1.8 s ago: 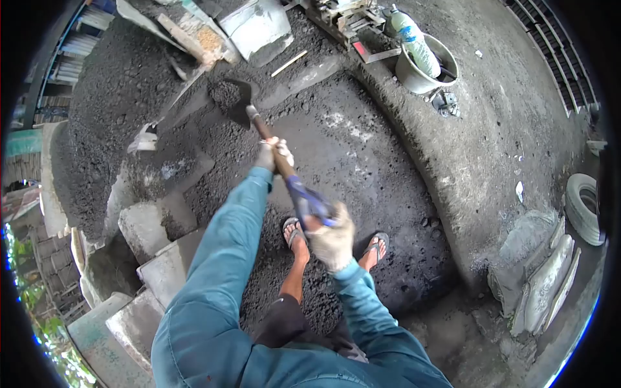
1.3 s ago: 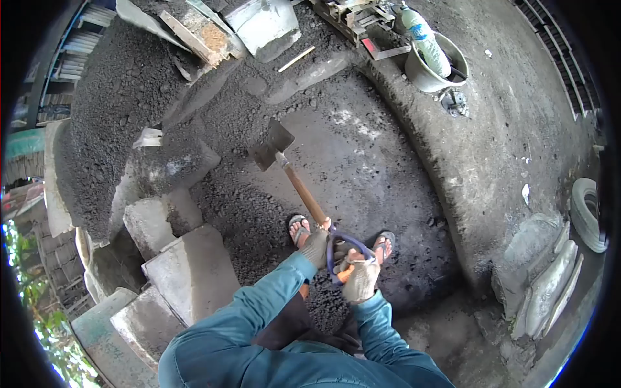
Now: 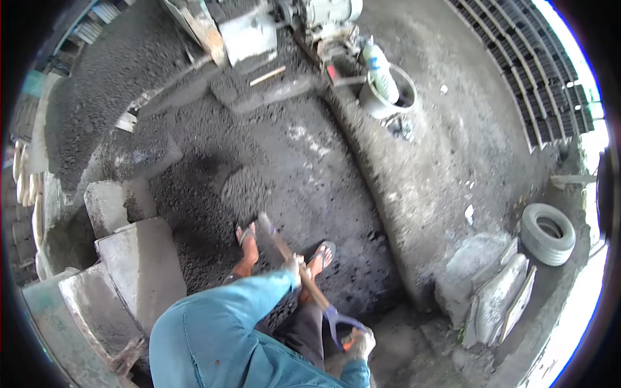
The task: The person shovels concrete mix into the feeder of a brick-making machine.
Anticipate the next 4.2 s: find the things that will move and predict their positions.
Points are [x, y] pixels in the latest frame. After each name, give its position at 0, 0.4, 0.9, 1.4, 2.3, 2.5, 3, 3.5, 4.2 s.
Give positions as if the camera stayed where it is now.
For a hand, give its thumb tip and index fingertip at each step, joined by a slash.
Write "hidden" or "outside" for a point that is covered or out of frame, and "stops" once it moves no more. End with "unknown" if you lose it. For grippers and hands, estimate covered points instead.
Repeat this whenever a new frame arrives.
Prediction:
shovel with wooden shaft and blue D-handle: [283, 249] [290, 279] [38, 179] [130, 212] [208, 208] [197, 186] [214, 206] [218, 169] [279, 248]
left hand: [301, 256]/[298, 259] [323, 290]/[323, 292] [83, 79]/[98, 91] [191, 281]/[212, 274] [215, 242]/[222, 255] [196, 211]/[203, 228] [217, 241]/[226, 256] [222, 212]/[223, 224] [286, 241]/[285, 244]
right hand: [355, 330]/[357, 328] [402, 343]/[401, 344] outside [380, 293]/[386, 279] [222, 273]/[224, 272] [193, 241]/[200, 247] [226, 273]/[229, 271] [244, 218]/[247, 218] [338, 309]/[340, 307]

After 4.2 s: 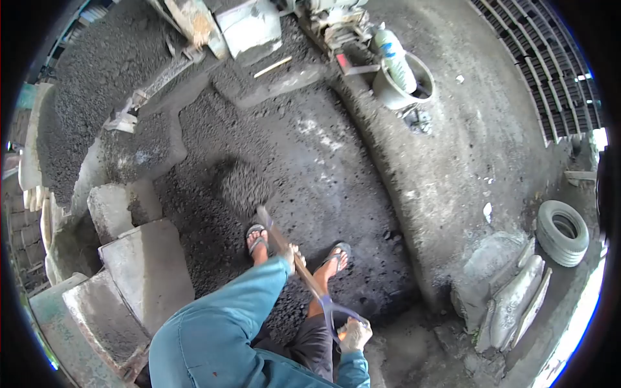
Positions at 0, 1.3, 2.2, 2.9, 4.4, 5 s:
shovel with wooden shaft and blue D-handle: [289, 254] [69, 186] outside [225, 308] hidden [55, 181]
left hand: [296, 245]/[295, 248] [70, 198]/[82, 205] outside [214, 314]/[214, 313] unknown
right hand: [352, 320]/[354, 317] [346, 288]/[339, 276] [346, 268]/[338, 262] [214, 251]/[215, 246] unknown

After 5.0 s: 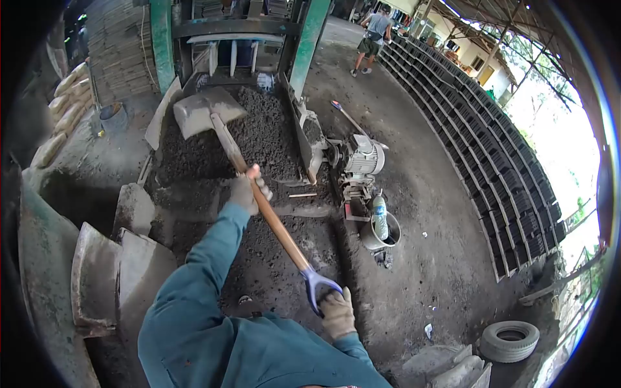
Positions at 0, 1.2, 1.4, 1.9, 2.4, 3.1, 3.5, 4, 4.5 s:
shovel with wooden shaft and blue D-handle: [254, 191] [276, 173] [290, 206] [322, 260] [313, 255] [303, 178] [354, 200] [260, 125] [273, 186]
left hand: [256, 165]/[256, 175] [271, 144]/[267, 151] [308, 203]/[303, 209] [334, 248]/[332, 252] [309, 245]/[328, 257] [279, 136]/[299, 151] [320, 174]/[357, 187] [237, 125]/[257, 125] [275, 166]/[280, 168]
right hand: [325, 311]/[321, 303] [362, 274]/[363, 262] [380, 329]/[374, 330] [404, 364]/[395, 366] [388, 364]/[379, 363] [389, 278]/[382, 276] [560, 249]/[565, 242] [386, 101]/[411, 90] [398, 229]/[397, 225]

